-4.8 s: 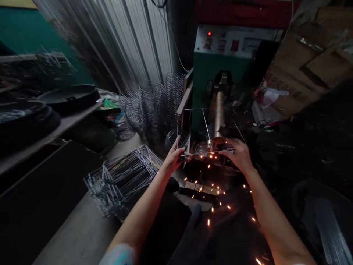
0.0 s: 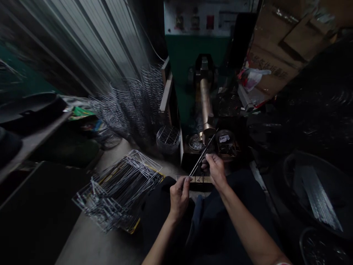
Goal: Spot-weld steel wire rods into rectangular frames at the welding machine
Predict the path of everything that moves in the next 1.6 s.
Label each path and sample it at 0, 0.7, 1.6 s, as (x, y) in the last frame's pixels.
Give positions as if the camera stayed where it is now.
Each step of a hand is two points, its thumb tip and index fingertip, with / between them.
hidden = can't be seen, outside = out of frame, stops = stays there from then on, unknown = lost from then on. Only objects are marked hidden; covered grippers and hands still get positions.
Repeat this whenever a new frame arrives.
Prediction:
left hand: (188, 179)/(192, 181) (190, 176)/(193, 178) (190, 172)/(193, 176)

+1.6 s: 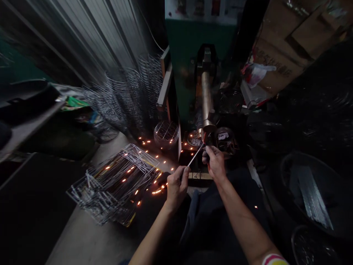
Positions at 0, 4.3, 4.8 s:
left hand: (188, 170)/(190, 174) (117, 205)/(118, 204) (167, 197)/(164, 192)

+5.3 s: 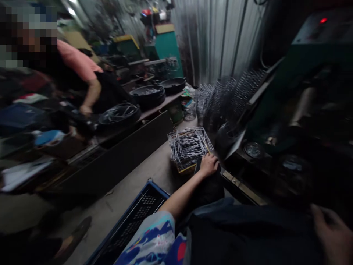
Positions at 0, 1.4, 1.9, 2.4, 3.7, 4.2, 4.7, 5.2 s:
right hand: (313, 210)/(309, 213) outside outside unknown

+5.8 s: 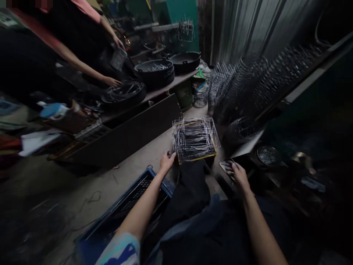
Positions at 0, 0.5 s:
left hand: (174, 153)/(170, 151) (181, 141)/(168, 144)
right hand: (231, 162)/(228, 163) (221, 137)/(221, 143)

